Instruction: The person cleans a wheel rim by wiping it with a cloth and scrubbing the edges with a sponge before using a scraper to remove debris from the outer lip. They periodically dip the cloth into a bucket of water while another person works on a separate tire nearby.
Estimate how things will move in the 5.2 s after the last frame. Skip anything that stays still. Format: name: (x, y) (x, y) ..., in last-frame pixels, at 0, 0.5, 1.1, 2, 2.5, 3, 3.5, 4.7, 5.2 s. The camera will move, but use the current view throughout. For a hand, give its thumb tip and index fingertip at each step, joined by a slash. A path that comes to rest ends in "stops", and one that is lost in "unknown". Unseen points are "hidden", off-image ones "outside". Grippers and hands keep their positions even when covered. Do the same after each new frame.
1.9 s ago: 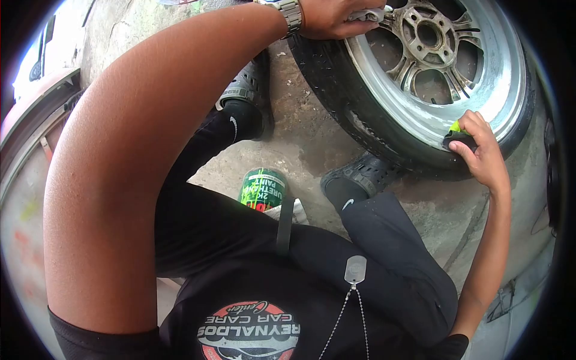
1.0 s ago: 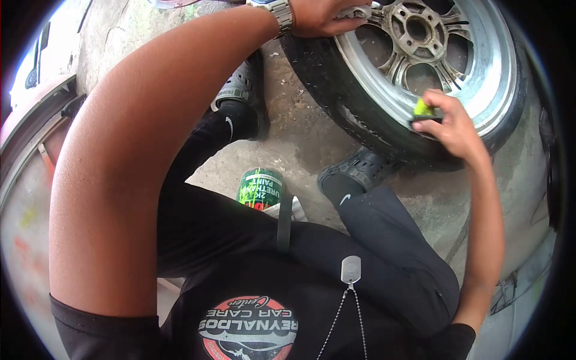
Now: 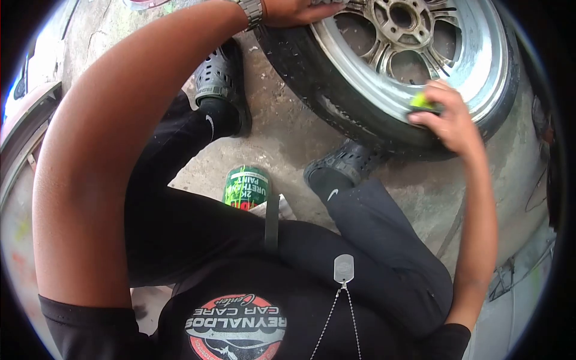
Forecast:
black sandpaper piece: (423, 111) (434, 113) (412, 107) (450, 118) (464, 124) (455, 119) (406, 108) (433, 115) (476, 122)
white cloth: (328, 3) outside outside outside (342, 22) (349, 49) (355, 76) stops
left hand: (333, 7)/outside (332, 6)/outside (333, 6)/outside (331, 7)/outside (450, 128)/(442, 114) (345, 79)/(351, 65) (355, 76)/(365, 62) stops
right hand: (413, 120)/(427, 108) (425, 121)/(432, 107) (405, 113)/(418, 101) (441, 124)/(450, 114) (449, 124)/(461, 117) (445, 125)/(454, 115) (400, 114)/(412, 107) (424, 119)/(436, 109) (475, 121)/(479, 111)

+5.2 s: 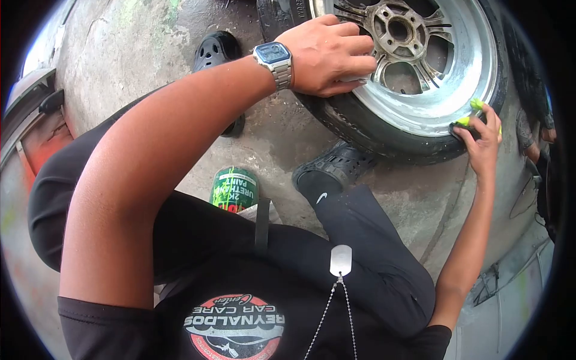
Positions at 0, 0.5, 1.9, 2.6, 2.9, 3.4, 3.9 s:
black sandpaper piece: (463, 130) (447, 127) (452, 123) (471, 122) (469, 121) (453, 123) (435, 124)
right hand: (461, 129)/(466, 120) (447, 127)/(453, 115) (450, 129)/(457, 118) (470, 122)/(479, 114) (464, 124)/(473, 115) (452, 128)/(459, 117) (434, 132)/(440, 118)

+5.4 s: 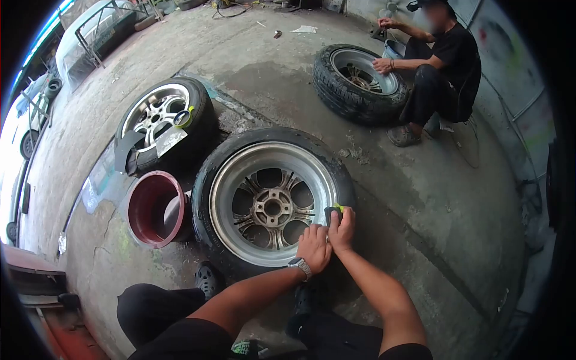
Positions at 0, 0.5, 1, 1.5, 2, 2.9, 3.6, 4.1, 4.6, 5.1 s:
black sandpaper piece: (332, 215) (335, 211) (297, 194) (209, 213) (179, 208) (186, 202) (189, 208) stops
white cloth: hidden hidden (223, 229) (185, 231) (161, 224) (167, 216) (168, 222) stops
left hand: (328, 243)/(326, 229) (277, 253)/(279, 240) (242, 223)/(233, 214) (200, 226)/(198, 217) (173, 220)/(166, 216) (180, 216)/(176, 196) (184, 221)/(178, 201) (183, 221)/(179, 204) stops
right hand: (333, 212)/(338, 210) (334, 210)/(339, 210) (291, 202)/(294, 188) (269, 241)/(283, 205) (386, 184)/(411, 172) (389, 188)/(388, 190) (406, 188)/(393, 199) (396, 188)/(392, 193) (421, 183)/(393, 187) (426, 185)/(395, 187)

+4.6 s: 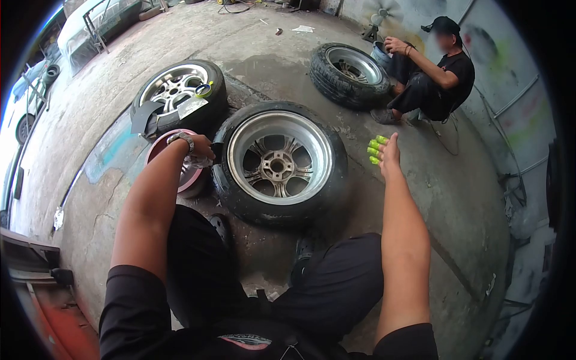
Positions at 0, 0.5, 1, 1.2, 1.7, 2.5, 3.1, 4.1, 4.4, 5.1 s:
right hand: (395, 132)/(375, 138) (399, 133)/(376, 138) (397, 134)/(376, 138) (395, 134)/(376, 138) (390, 134)/(372, 140) (383, 134)/(370, 141) (380, 133)/(370, 142) (361, 145)/(361, 152) stops

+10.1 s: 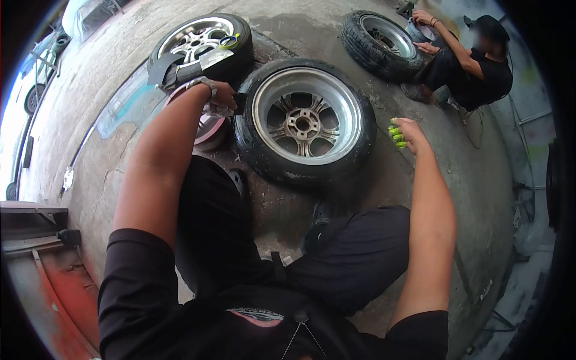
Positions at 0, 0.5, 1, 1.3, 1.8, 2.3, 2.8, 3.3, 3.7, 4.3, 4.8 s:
black sandpaper piece: (240, 102) (243, 100) (240, 100) (241, 100) (242, 101) (241, 101) (242, 100) (240, 101) (241, 102) (241, 103) (254, 92)
white cloth: (219, 110) (221, 108) (219, 108) (219, 108) (219, 109) (220, 110) (220, 109) (220, 110) (218, 110) (218, 113) (234, 105)
left hand: (234, 110)/(228, 101) (236, 108)/(232, 97) (234, 108)/(228, 102) (235, 107)/(228, 102) (235, 109)/(229, 102) (236, 109)/(228, 103) (236, 109)/(229, 102) (235, 109)/(228, 103) (233, 110)/(227, 101) (234, 109)/(227, 103) (250, 99)/(243, 94)

